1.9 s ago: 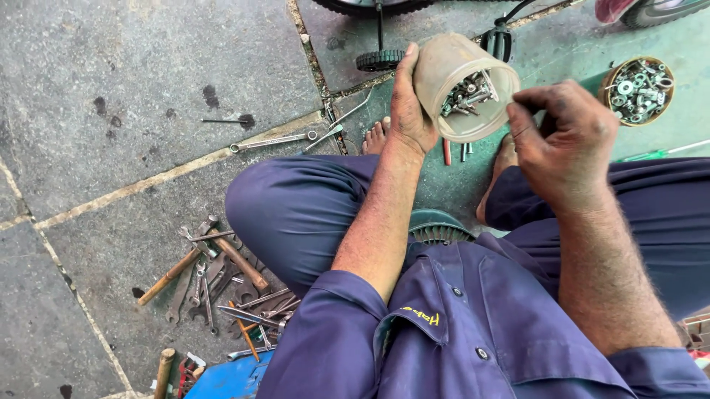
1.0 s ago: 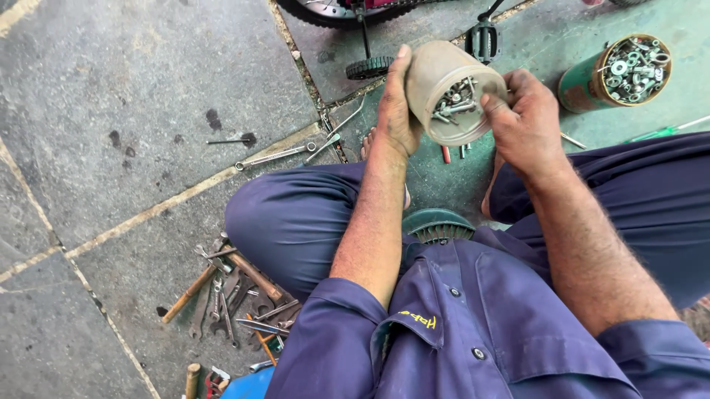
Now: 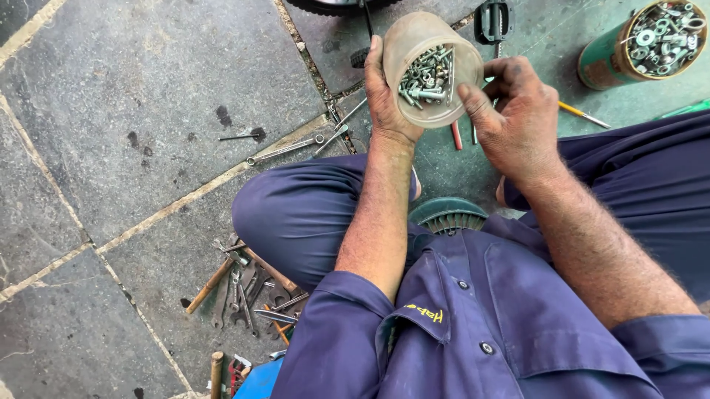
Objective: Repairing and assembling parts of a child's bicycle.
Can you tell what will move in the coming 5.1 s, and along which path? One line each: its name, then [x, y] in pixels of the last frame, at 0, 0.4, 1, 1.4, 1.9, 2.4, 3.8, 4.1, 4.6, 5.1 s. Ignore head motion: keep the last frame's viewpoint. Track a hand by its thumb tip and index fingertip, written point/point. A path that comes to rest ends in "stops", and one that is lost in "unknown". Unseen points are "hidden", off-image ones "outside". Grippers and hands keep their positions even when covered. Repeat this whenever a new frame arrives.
translucent plastic jar of screws: [432, 70] [438, 65] [434, 67] [441, 64] [438, 64] [443, 60] [456, 69] [457, 68] [451, 63] [409, 50]
left hand: [371, 41]/[415, 29] [378, 42]/[420, 30] [376, 40]/[418, 30] [382, 37]/[422, 31] [382, 37]/[424, 28] [389, 40]/[426, 36] [404, 45]/[428, 44] [404, 45]/[429, 45] [398, 43]/[425, 37] [345, 51]/[377, 31]
right hand: [462, 88]/[483, 73] [443, 105]/[429, 82] [461, 97]/[446, 88] [450, 103]/[435, 77] [448, 98]/[437, 87] [419, 83]/[419, 81] [441, 94]/[442, 80] [442, 95]/[441, 74] [444, 81]/[437, 65] [472, 87]/[473, 84]

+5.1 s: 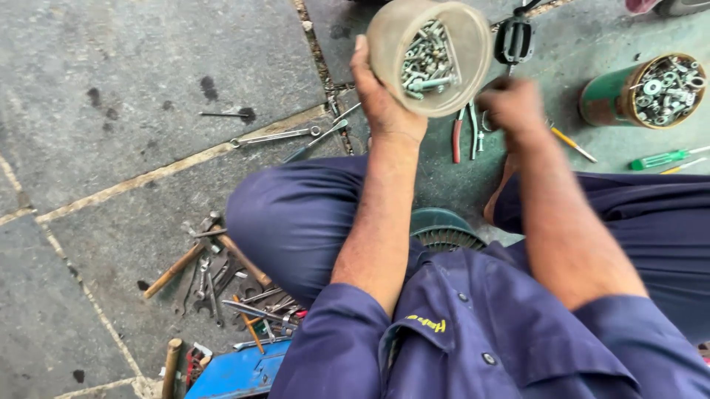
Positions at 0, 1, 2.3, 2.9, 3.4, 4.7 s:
translucent plastic jar of screws: [428, 55] [433, 60] [442, 60] [436, 59] [440, 60] [427, 62]
left hand: [358, 46]/[395, 26] [362, 39]/[398, 21] [367, 29]/[418, 13] [359, 27]/[420, 13] [367, 23]/[416, 12] [352, 27]/[410, 11]
right hand: [480, 99]/[481, 95] [476, 61]/[467, 58] [480, 88]/[486, 58] [466, 102]/[466, 75] [471, 101]/[467, 77] [448, 112]/[440, 102]

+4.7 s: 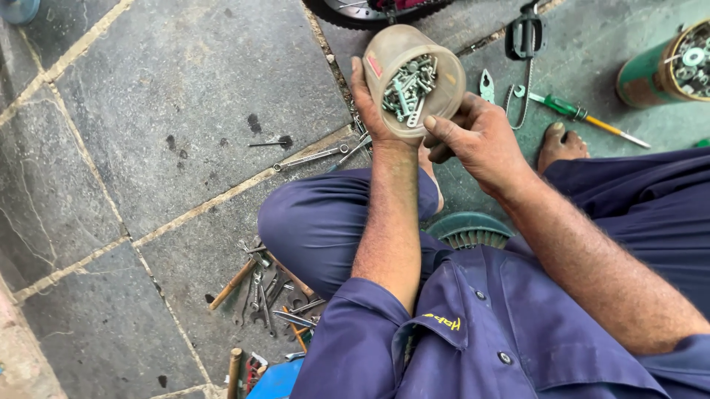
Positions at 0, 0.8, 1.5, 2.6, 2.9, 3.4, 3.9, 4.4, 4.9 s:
translucent plastic jar of screws: [414, 81] [434, 85] [439, 89] [436, 82] [436, 85] [440, 84] stops
left hand: [350, 62]/[399, 42] [368, 60]/[414, 43] [376, 60]/[423, 45] [378, 59]/[418, 48] [378, 57]/[421, 45] [382, 54]/[426, 44] stops
right hand: [431, 121]/[429, 114] [454, 144]/[453, 125] [492, 133]/[471, 116] [447, 144]/[444, 111] [475, 149]/[456, 132] [455, 141]/[432, 111] [452, 135]/[454, 104] [494, 102]/[507, 75] [478, 108]/[478, 92]

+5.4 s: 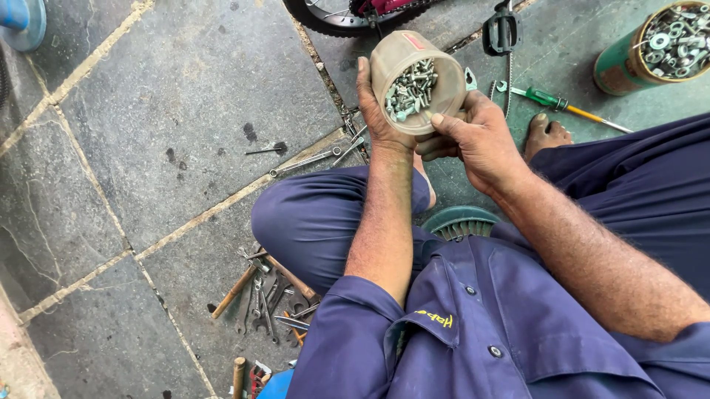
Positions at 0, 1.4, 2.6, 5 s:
translucent plastic jar of screws: [417, 82] [413, 82] [404, 79] [403, 108]
left hand: [358, 62]/[405, 47] [356, 62]/[400, 47] [347, 59]/[388, 38] [349, 79]/[375, 71]
right hand: [437, 115]/[437, 99] [430, 118]/[428, 115] outside/[346, 394] unknown

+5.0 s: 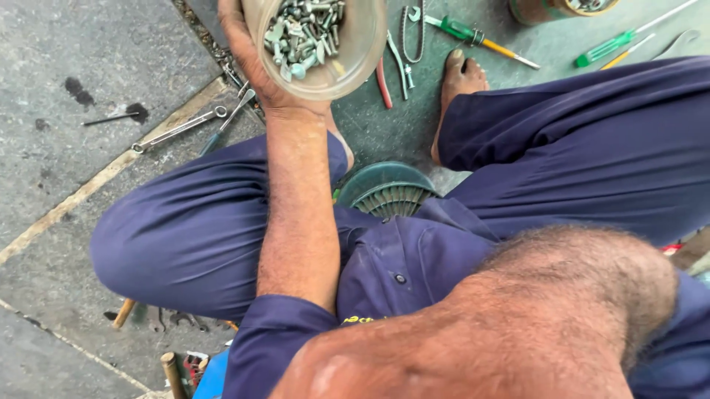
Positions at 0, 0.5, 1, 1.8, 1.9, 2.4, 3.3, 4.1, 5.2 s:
translucent plastic jar of screws: [314, 33] [304, 28] [328, 22] [335, 29] [344, 26] [339, 29] [330, 21] [322, 0] outside

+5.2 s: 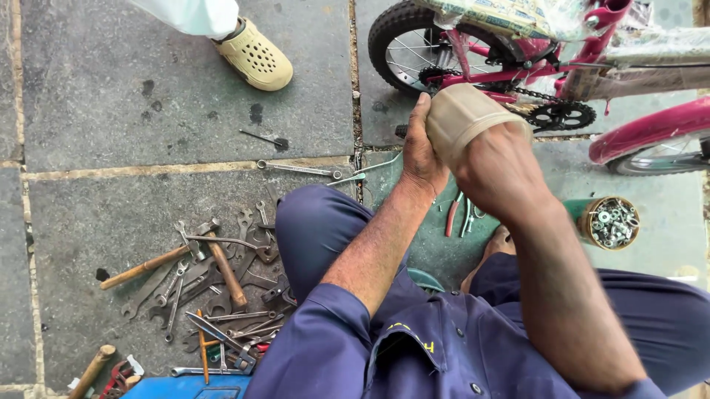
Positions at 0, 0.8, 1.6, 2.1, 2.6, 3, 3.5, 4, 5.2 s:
translucent plastic jar of screws: [474, 125] [470, 124] [467, 121] [473, 115] [471, 113] [471, 111] [474, 115] [476, 115] [472, 159]
small silver bolt: hidden hidden hidden hidden hidden hidden [522, 137] [542, 143] hidden
left hand: [419, 97]/[458, 95] [415, 88]/[456, 83] [414, 86]/[457, 79] [423, 89]/[456, 88] [426, 87]/[452, 93] [426, 87]/[451, 92] [418, 87]/[451, 79] [422, 88]/[453, 83] [458, 113]/[461, 132]
right hand: [466, 147]/[462, 129] [511, 156]/[499, 144] [499, 153]/[484, 135] [448, 119]/[448, 105] [454, 120]/[451, 99] [457, 117]/[455, 100] [528, 142]/[524, 133] [550, 148]/[548, 135] [466, 179]/[471, 180]

